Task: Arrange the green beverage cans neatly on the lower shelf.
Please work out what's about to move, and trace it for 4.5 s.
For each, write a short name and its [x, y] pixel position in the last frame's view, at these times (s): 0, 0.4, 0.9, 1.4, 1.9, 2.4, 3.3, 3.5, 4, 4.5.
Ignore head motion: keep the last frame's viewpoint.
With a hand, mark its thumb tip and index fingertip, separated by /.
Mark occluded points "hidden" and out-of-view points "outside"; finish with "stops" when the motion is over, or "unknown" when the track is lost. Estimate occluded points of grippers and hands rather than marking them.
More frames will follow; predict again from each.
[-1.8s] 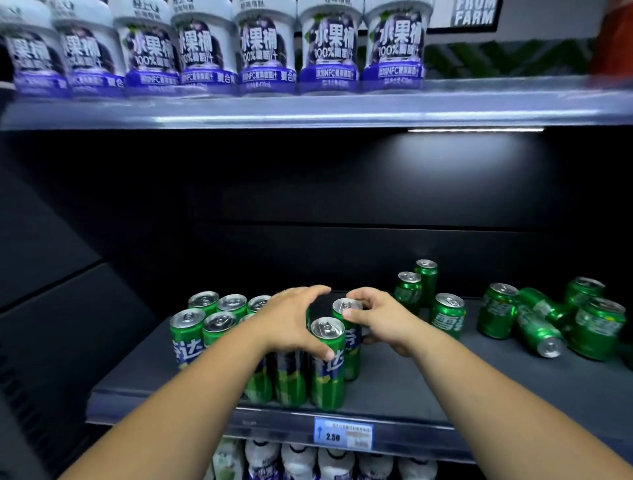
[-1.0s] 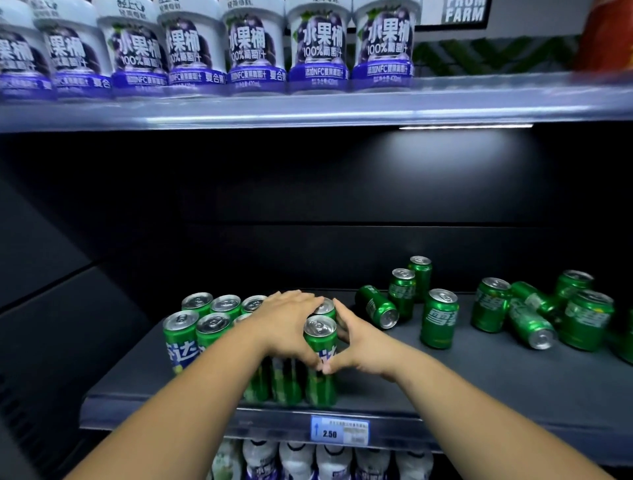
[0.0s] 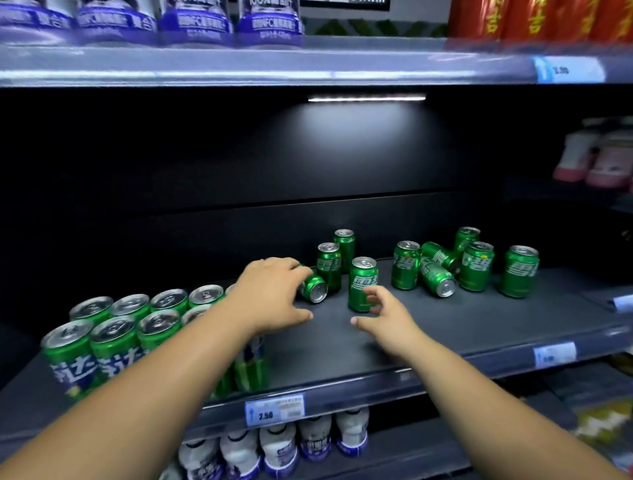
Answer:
green Sprite can: [328, 266] [328, 266] [334, 267] [352, 283] [353, 308] [354, 333] [350, 335] [348, 336] [352, 336] [346, 337]
green Sprite can: [363, 284] [366, 282] [380, 272] [379, 278] [384, 304] [389, 329] [386, 330] [385, 330] [388, 330] [383, 330]
left hand: [313, 315]/[311, 272] [342, 292]/[328, 267] [342, 264]/[327, 241] [363, 284]/[350, 254] [367, 309]/[353, 274] [371, 330]/[354, 290] [373, 373]/[347, 323] [367, 373]/[345, 334] [374, 370]/[349, 333] [332, 359]/[337, 322]
right hand: [350, 322]/[360, 292] [357, 284]/[370, 254] [375, 271]/[377, 246] [377, 279]/[373, 254] [385, 306]/[381, 282] [390, 336]/[384, 304] [388, 356]/[391, 307] [387, 360]/[390, 317] [393, 358]/[394, 318] [414, 345]/[397, 310]

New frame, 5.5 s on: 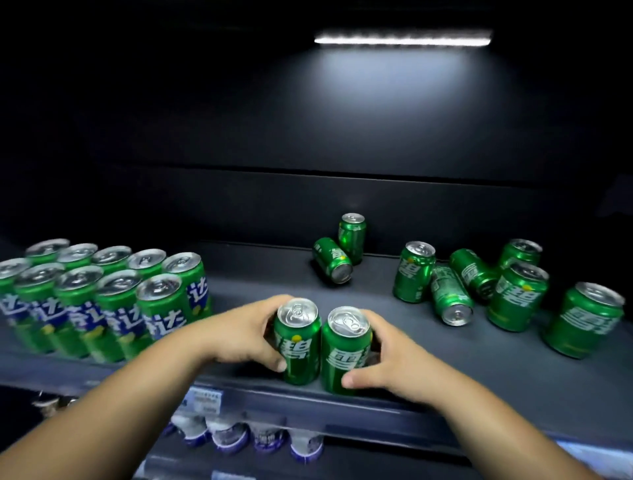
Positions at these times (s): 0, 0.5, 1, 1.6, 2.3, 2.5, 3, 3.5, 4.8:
green Sprite can: [352, 238] [352, 238] [352, 238] [351, 234] [314, 282] [314, 282] [310, 294] stops
green Sprite can: [333, 260] [333, 260] [333, 260] [344, 260] [371, 292] [369, 292] [357, 295] [357, 303] [362, 297]
left hand: [277, 370]/[303, 317] [292, 385]/[301, 322] [297, 257]/[313, 220] [346, 232]/[357, 208] [335, 267]/[311, 253] [324, 262]/[323, 255] [320, 280]/[323, 275] [318, 286]/[329, 279] [413, 269]/[438, 241]
right hand: [343, 385]/[338, 319] [348, 386]/[341, 325] [337, 275]/[350, 260] [333, 272]/[352, 262] [381, 293]/[363, 260] [366, 278]/[371, 253] [365, 291]/[350, 275] [368, 305]/[336, 294] [436, 303]/[465, 285]

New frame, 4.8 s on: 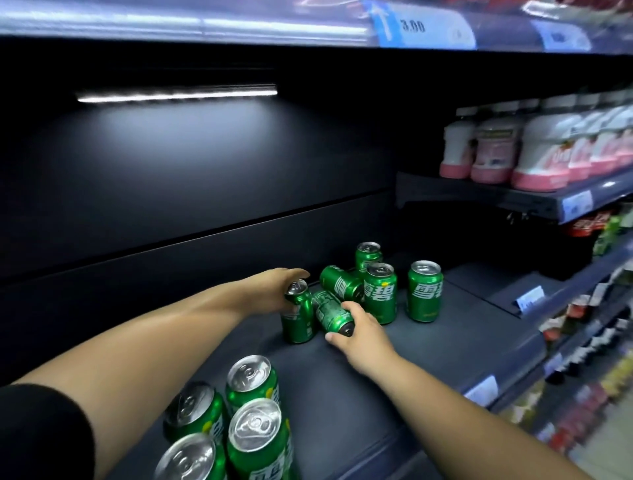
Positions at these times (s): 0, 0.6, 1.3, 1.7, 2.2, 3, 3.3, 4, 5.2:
green Sprite can: [297, 313] [304, 348] [325, 411] [321, 427] [323, 432] [317, 428] stops
green Sprite can: [332, 313] [365, 339] [357, 377] [369, 402] [365, 401] stops
green Sprite can: [380, 293] [380, 293] [380, 293] [380, 293] [380, 293] [385, 295] [376, 296] [325, 334] [297, 358]
green Sprite can: [424, 291] [424, 291] [424, 291] [424, 291] [424, 291] [426, 293] [421, 293] [369, 321] [329, 341]
left hand: [294, 310]/[306, 272] [308, 337]/[306, 311] [337, 406]/[324, 358] [336, 421]/[317, 366] [351, 466]/[319, 363] [396, 311]/[384, 263] [392, 288]/[382, 250] [336, 331]/[330, 293] [307, 364]/[301, 341]
right hand: [327, 333]/[343, 302] [338, 314]/[351, 312] [367, 381]/[334, 336] [379, 421]/[351, 371] [374, 430]/[344, 361] [440, 291]/[422, 260] [429, 277]/[412, 252] [374, 311]/[355, 283] [340, 348]/[329, 332]

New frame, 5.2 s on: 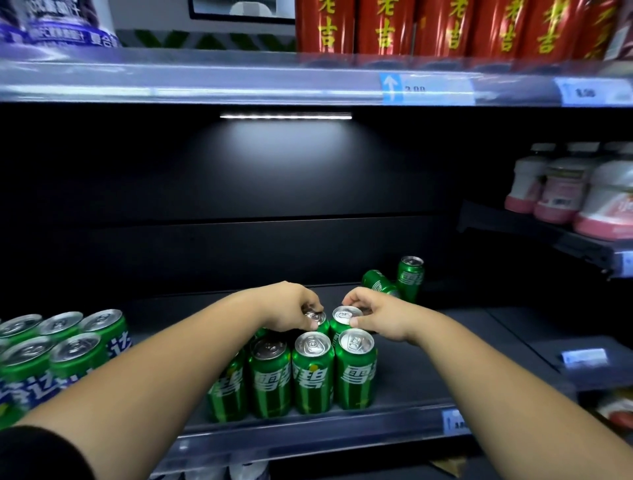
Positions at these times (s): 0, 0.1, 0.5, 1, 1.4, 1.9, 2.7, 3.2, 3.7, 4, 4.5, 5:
green Sprite can: [379, 284] [379, 284] [379, 284] [379, 284] [379, 284] [379, 284] [384, 294] [384, 295] [386, 326] [383, 337] [387, 319] [387, 319]
green Sprite can: [409, 278] [409, 278] [409, 278] [409, 278] [409, 278] [409, 278] [418, 278] [428, 297] [424, 347] [413, 362] [398, 366] [396, 365]
left hand: [318, 325]/[321, 310] [318, 326]/[320, 311] [317, 328]/[319, 313] [323, 353]/[321, 304] [332, 335]/[327, 298] [377, 300]/[377, 279] [380, 302]/[391, 282] [391, 297]/[378, 283] [393, 323]/[383, 304] [389, 329]/[379, 317] [391, 330]/[370, 293] [367, 381]/[355, 305]
right hand: [349, 325]/[344, 311] [348, 325]/[341, 310] [349, 321]/[332, 308] [320, 338]/[328, 303] [342, 313]/[346, 294] [414, 292]/[419, 269] [420, 281]/[422, 256] [430, 300]/[424, 269] [435, 356]/[426, 307] [418, 375]/[422, 338] [394, 389]/[406, 309] [381, 394]/[398, 304]

